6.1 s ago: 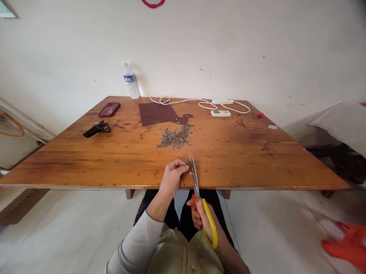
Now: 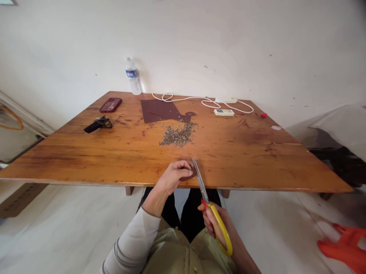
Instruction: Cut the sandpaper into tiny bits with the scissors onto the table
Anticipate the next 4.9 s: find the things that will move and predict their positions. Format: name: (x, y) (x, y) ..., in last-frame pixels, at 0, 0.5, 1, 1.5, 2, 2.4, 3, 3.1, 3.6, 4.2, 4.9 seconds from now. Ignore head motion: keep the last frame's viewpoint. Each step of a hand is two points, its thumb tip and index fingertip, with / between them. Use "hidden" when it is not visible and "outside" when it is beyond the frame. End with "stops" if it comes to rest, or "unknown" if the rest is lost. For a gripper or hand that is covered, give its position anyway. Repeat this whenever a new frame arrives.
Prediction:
left hand: (195, 174)/(188, 174) (195, 174)/(189, 173) (195, 174)/(189, 172) (195, 174)/(189, 173) (195, 172)/(189, 172) (195, 171)/(188, 171) (197, 170)/(189, 170) (196, 171)/(189, 170) (197, 170)/(189, 169) (197, 168)/(188, 169) (196, 167)/(188, 168)

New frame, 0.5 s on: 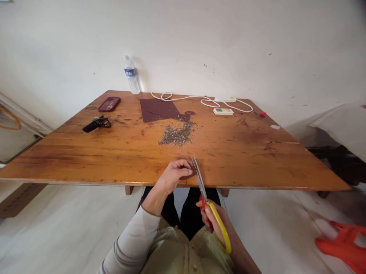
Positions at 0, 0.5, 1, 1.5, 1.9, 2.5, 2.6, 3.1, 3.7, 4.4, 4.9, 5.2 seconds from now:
left hand: (195, 173)/(188, 173) (194, 173)/(188, 171) (194, 173)/(188, 172) (194, 171)/(188, 171) (194, 171)/(188, 171) (196, 169)/(188, 169) (196, 170)/(188, 170) (196, 169)/(188, 168) (196, 167)/(188, 168) (196, 166)/(188, 167) stops

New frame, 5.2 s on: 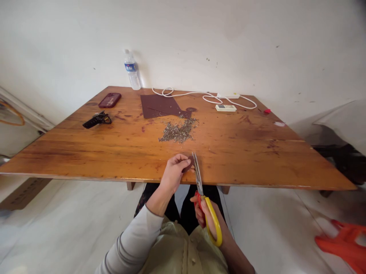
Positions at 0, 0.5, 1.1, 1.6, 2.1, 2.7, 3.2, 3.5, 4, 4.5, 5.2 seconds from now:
left hand: (194, 162)/(188, 164) (193, 163)/(188, 164) (194, 161)/(188, 163) (194, 161)/(188, 164) (196, 162)/(189, 164) (198, 163)/(190, 165) (198, 164)/(190, 165) (198, 165)/(190, 166) (198, 166)/(191, 166) (195, 161)/(187, 162) (195, 157)/(193, 156)
right hand: (201, 198)/(191, 204) (199, 197)/(194, 207) (200, 197)/(191, 204) (200, 197)/(193, 208) (203, 196)/(193, 204) (204, 196)/(192, 203) (204, 197)/(197, 207) (205, 197)/(193, 203) (204, 197)/(196, 205) (211, 195)/(193, 203) (202, 198)/(191, 202)

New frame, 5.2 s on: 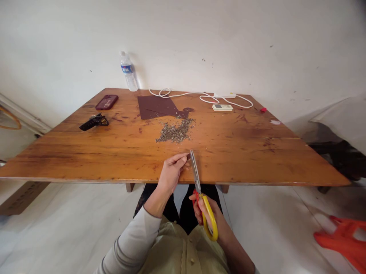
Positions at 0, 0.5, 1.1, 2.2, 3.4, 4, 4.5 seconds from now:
small piece of sandpaper: (187, 158) (186, 156) (183, 161) (189, 164) stops
left hand: (192, 157)/(189, 156) (189, 158)/(187, 156) (188, 160)/(182, 153) (193, 161)/(186, 162) stops
right hand: (199, 197)/(189, 202) (192, 199)/(190, 201) (198, 200)/(186, 203) (199, 194)/(189, 202) (198, 192)/(190, 201) stops

